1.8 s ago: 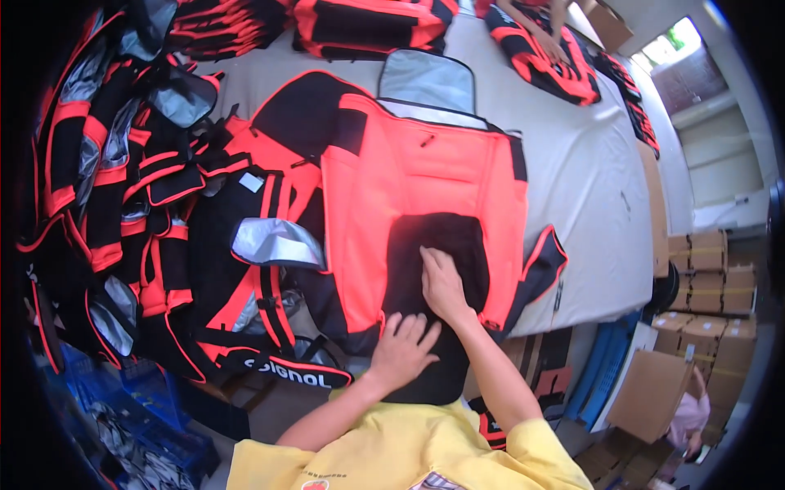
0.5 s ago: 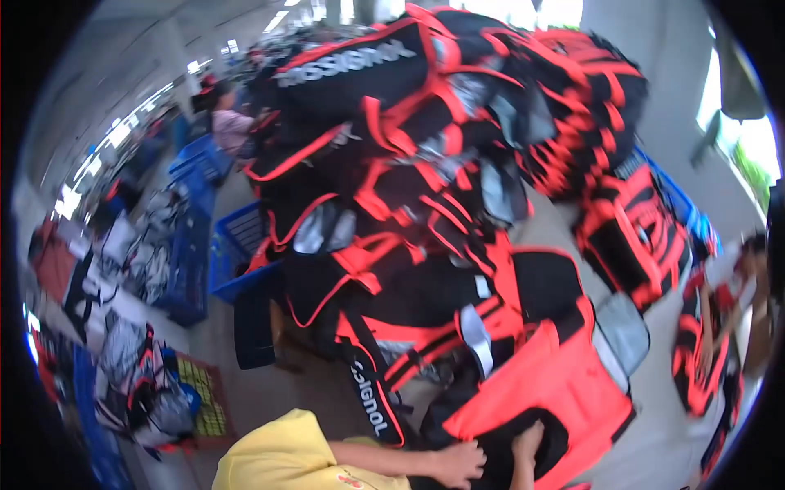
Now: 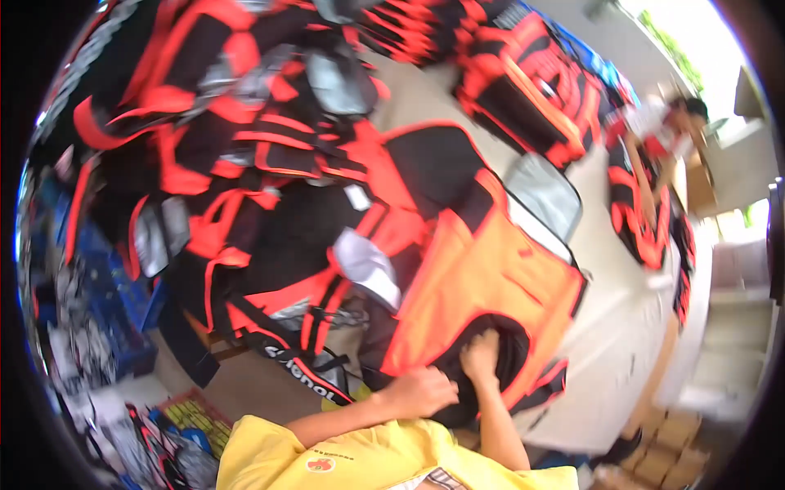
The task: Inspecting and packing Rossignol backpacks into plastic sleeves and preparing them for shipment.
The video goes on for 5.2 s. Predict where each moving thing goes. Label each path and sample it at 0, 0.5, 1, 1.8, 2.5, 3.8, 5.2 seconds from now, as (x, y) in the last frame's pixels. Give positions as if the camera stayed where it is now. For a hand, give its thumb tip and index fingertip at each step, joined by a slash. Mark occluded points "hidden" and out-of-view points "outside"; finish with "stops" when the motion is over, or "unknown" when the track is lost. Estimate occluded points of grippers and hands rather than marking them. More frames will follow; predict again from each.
red and black Rossignol backpack: (485, 292) (502, 322) (505, 307) (510, 305) (521, 292) (510, 318) (521, 313)
left hand: (450, 399)/(447, 392) (476, 274)/(472, 238) (490, 269)/(494, 241) (483, 271)/(488, 242) (537, 265)/(531, 243) (499, 310)/(488, 306) (491, 301)/(486, 297)
right hand: (471, 346)/(479, 333) (463, 365)/(475, 358) (528, 297)/(540, 304) (588, 311)/(591, 309) (543, 318)/(558, 319) (458, 334)/(467, 342) (530, 356)/(542, 353)

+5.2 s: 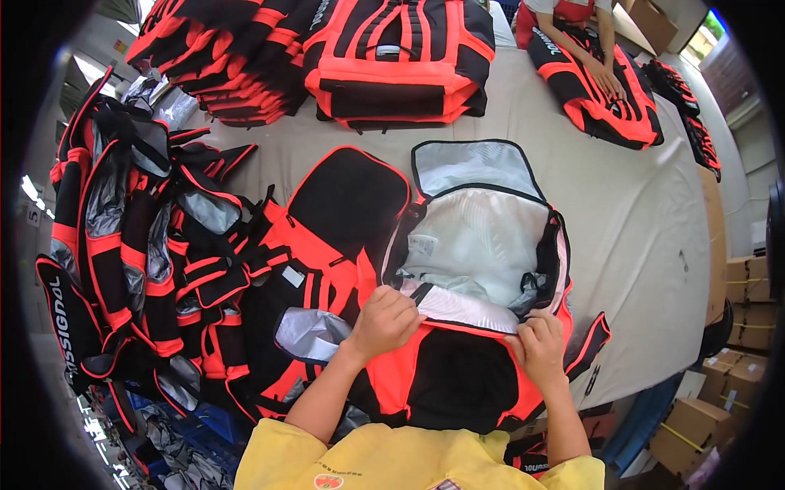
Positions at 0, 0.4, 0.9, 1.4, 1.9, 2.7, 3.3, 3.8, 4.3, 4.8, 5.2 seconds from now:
red and black Rossignol backpack: (466, 306) (481, 305) (475, 311) (469, 322) (472, 318) (481, 323) (456, 315) (486, 328) (728, 316) (666, 323) (658, 301)
left hand: (421, 315)/(410, 317) (436, 310)/(423, 313) (427, 327)/(421, 323) (392, 357)/(401, 347) (392, 357)/(408, 344) (381, 376)/(385, 364) (361, 384)/(333, 370) (385, 417)/(371, 400) unknown
right hand: (508, 340)/(519, 331) (533, 331)/(539, 324) (538, 336)/(546, 327) (527, 368)/(525, 357) (531, 369)/(528, 356) (477, 425)/(477, 414) (480, 446)/(465, 423) (492, 404)/(472, 386) unknown

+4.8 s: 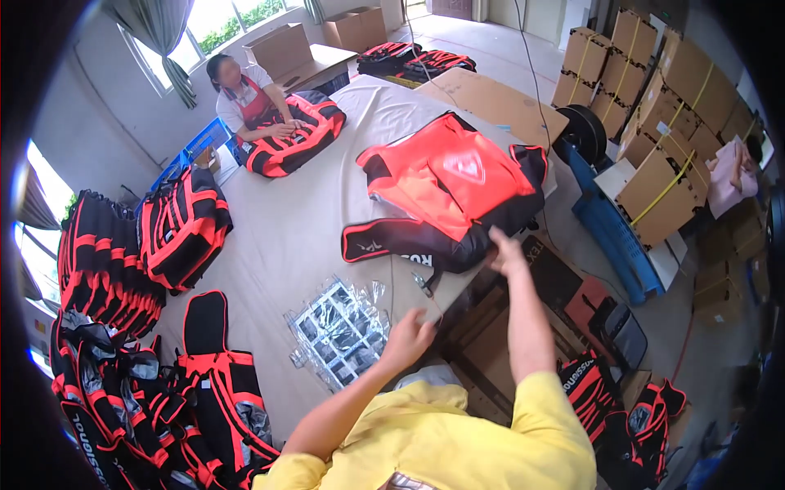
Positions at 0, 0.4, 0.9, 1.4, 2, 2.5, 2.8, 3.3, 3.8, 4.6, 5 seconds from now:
red and black Rossignol backpack: (451, 186) (443, 186) (428, 186) stops
red and black Rossignol backpack: (223, 410) (223, 410) (223, 410) (238, 419) (238, 420) (271, 376) (280, 380) (290, 368) (261, 372) (243, 371) (235, 373)
left hand: (427, 322)/(422, 314) (308, 410)/(314, 411) (286, 471)/(298, 469) (257, 488)/(274, 485) (287, 428)/(300, 420) (334, 417)/(345, 423) (279, 438)/(257, 443) (246, 444)/(245, 440) (249, 410)/(237, 402) (253, 422)/(254, 427) (265, 426)/(267, 435)
right hand: (492, 226)/(491, 228) (489, 234)/(494, 239) (324, 339)/(295, 354) unknown

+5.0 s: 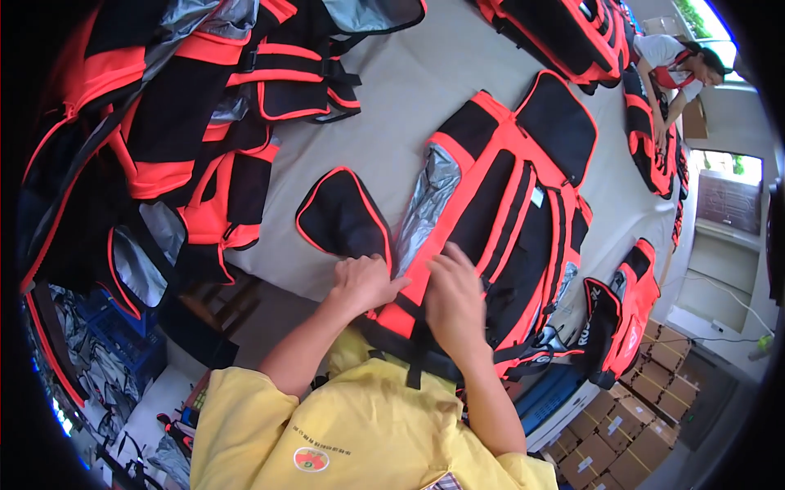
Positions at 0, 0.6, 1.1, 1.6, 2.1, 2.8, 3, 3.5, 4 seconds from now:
red and black Rossignol backpack: (497, 239) (493, 226) (496, 225) (499, 230) (499, 236) (501, 221) (505, 225) (502, 239) (512, 244)
left hand: (403, 280)/(371, 269) (327, 301)/(331, 312) (303, 244)/(307, 240) (374, 269)/(377, 241) (433, 268)/(414, 263) (481, 294)/(468, 291) (480, 296)/(468, 293) (425, 257)/(409, 257) (327, 231)/(332, 229)
right hand: (440, 288)/(436, 260) (407, 289)/(428, 284) (404, 291)/(420, 294) (395, 290)/(408, 289) (466, 245)/(470, 234) (489, 220)/(489, 225) (498, 222)/(495, 226) (548, 267)/(520, 250) (497, 297)/(489, 292)

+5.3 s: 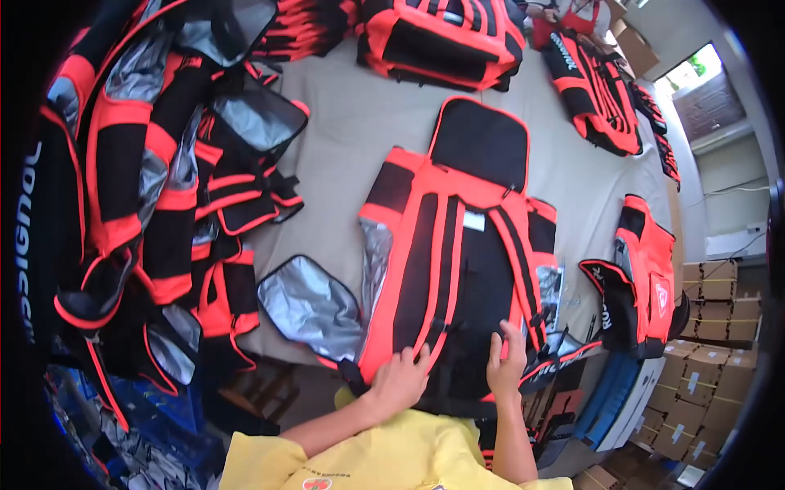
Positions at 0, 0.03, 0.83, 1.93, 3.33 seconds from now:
left hand: (430, 378)/(428, 346) (429, 382)/(426, 350) (422, 236)/(418, 205) unknown
right hand: (491, 343)/(499, 332) (492, 333)/(502, 320) (483, 251)/(487, 240) (454, 161)/(455, 160) (439, 163)/(438, 163)

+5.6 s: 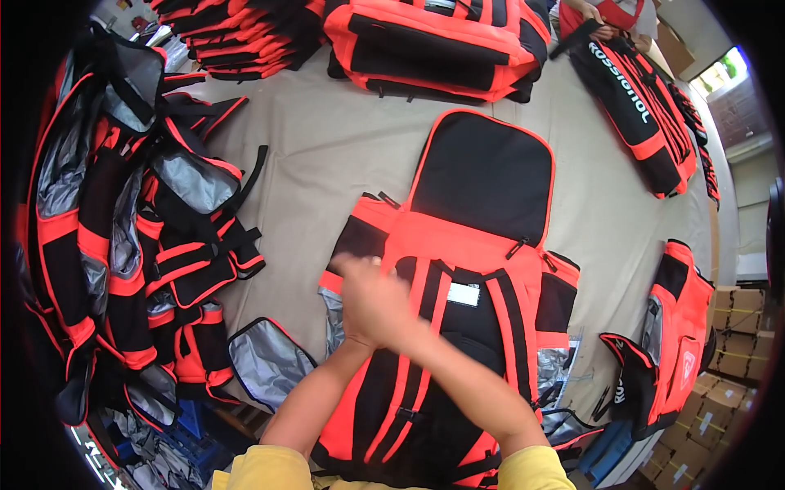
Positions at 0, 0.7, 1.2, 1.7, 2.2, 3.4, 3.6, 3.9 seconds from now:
right hand: (353, 286)/(355, 265) (427, 219)/(429, 215) (434, 219)/(438, 214) (429, 209)/(436, 207) (289, 334)/(303, 343) (408, 239)/(412, 234) (323, 342)/(326, 335) (428, 237)/(425, 223)

